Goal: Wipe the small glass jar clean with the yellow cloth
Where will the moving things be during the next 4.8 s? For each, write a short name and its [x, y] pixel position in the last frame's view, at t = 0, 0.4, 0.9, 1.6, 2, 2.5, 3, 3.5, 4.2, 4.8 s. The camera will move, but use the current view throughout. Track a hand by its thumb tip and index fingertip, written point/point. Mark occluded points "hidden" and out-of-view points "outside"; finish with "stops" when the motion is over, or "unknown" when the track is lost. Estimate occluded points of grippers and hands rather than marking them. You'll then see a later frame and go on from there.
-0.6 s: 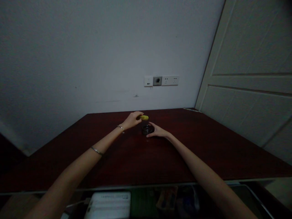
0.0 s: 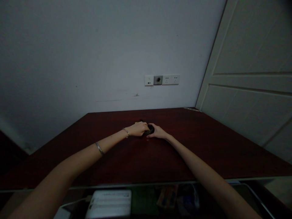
yellow cloth with black trim: [144, 128] [144, 129] [145, 131] [143, 128] [143, 117] [149, 118] [158, 121] [159, 124] [155, 121] [146, 125]
left hand: [146, 131]/[148, 134] [142, 133]/[150, 133] [143, 130]/[150, 127] [143, 127]/[150, 119] [143, 115]/[144, 105] [148, 117]/[145, 107] [148, 120]/[141, 111] [149, 132]/[143, 120] [150, 135]/[145, 124] [150, 134]/[146, 122]
right hand: [148, 137]/[148, 124] [148, 137]/[148, 124] [148, 137]/[148, 124] [147, 137]/[148, 125] [147, 138]/[148, 122] [157, 115]/[155, 112] [157, 115]/[157, 115] [159, 118]/[159, 118] [155, 121]/[151, 116] [150, 125]/[143, 123]

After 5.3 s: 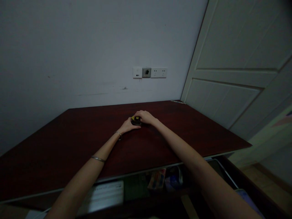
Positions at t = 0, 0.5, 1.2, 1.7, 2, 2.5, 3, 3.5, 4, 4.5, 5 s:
yellow cloth with black trim: [137, 119] [141, 120] [138, 120] [136, 117] [140, 118] [140, 122] [136, 123] [141, 125] [145, 116] [142, 116] [126, 108]
left hand: [139, 128]/[135, 119] [140, 127]/[134, 119] [139, 128]/[135, 120] [139, 127]/[134, 118] [140, 128]/[134, 120] [140, 128]/[134, 119] [138, 128]/[135, 120] [139, 127]/[135, 119] [140, 129]/[134, 113] [137, 113]/[135, 107] [124, 105]/[123, 101]
right hand: [140, 118]/[134, 118] [143, 120]/[137, 118] [141, 123]/[137, 117] [139, 117]/[132, 117] [144, 118]/[137, 117] [144, 122]/[139, 120] [139, 125]/[139, 124] [139, 119]/[138, 118] [146, 111]/[144, 109] [142, 113]/[142, 108] [140, 118]/[141, 109]

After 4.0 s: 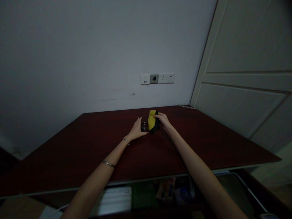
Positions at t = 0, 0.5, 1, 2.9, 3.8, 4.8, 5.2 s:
yellow cloth with black trim: [153, 122] [150, 122] [135, 114] hidden [142, 116] [141, 127] [145, 127]
left hand: [148, 134]/[142, 118] [146, 118]/[144, 113] [133, 110]/[132, 107] unknown
right hand: [154, 116]/[153, 114] [150, 118]/[150, 113] [148, 123]/[149, 114] [144, 134]/[146, 124] stops

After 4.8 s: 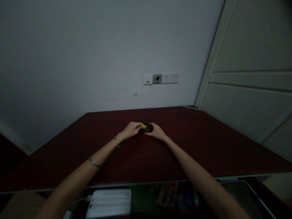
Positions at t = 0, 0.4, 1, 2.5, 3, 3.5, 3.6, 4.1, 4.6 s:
yellow cloth with black trim: [142, 127] [147, 128] [141, 127] [153, 117] [144, 123] [148, 125] [148, 126] [144, 128] [153, 122]
left hand: [141, 127]/[145, 126] [146, 129]/[150, 127] [138, 127]/[142, 125] [145, 127]/[140, 118] [148, 133]/[143, 121] [148, 133]/[142, 124] stops
right hand: [146, 134]/[148, 125] [146, 134]/[148, 125] [145, 134]/[148, 124] [154, 120]/[153, 115] [150, 123]/[141, 121] [154, 127]/[146, 124] [152, 129]/[147, 125] [148, 131]/[146, 130] [153, 120]/[151, 118]

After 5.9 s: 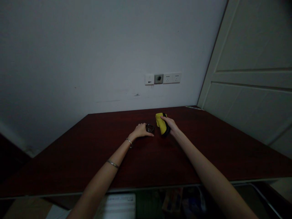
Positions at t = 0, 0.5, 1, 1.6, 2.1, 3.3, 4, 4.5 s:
yellow cloth with black trim: [162, 124] [165, 122] [160, 121] [157, 123] [155, 123] [149, 120] [157, 122] [154, 123]
small glass jar: [150, 128] [149, 124] [147, 123] [149, 125] [148, 125] [146, 124] [146, 121] [146, 121]
left hand: [153, 136]/[148, 126] [153, 129]/[148, 121] [150, 130]/[148, 121] [152, 133]/[149, 122] [152, 132]/[148, 122] [151, 130]/[146, 121] [149, 128]/[144, 120] [149, 127]/[145, 121]
right hand: [161, 117]/[160, 118] [163, 114]/[163, 115] [158, 120]/[157, 115] [156, 122]/[153, 117] [157, 125]/[151, 119] [147, 122]/[145, 116] [155, 115]/[154, 113] [151, 119]/[150, 115]

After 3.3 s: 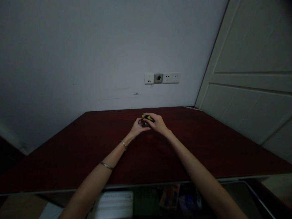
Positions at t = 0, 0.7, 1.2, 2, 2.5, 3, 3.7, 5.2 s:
yellow cloth with black trim: [148, 118] [155, 120] [152, 121] [152, 123] [151, 126] [145, 119] [146, 117] [148, 116]
small glass jar: [145, 123] [144, 119] [145, 120] [144, 120] [142, 118] [141, 122] stops
left hand: [149, 129]/[144, 120] [147, 126]/[143, 118] [147, 125]/[144, 120] [147, 125]/[144, 120] [145, 123]/[142, 119] [147, 126]/[142, 120] [148, 127]/[143, 119] [147, 124]/[143, 118]
right hand: [146, 120]/[143, 115] [154, 113]/[153, 111] [150, 117]/[148, 113] [150, 117]/[149, 113] [149, 118]/[149, 115] [146, 121]/[141, 116] [146, 118]/[140, 115] [146, 116]/[144, 113]

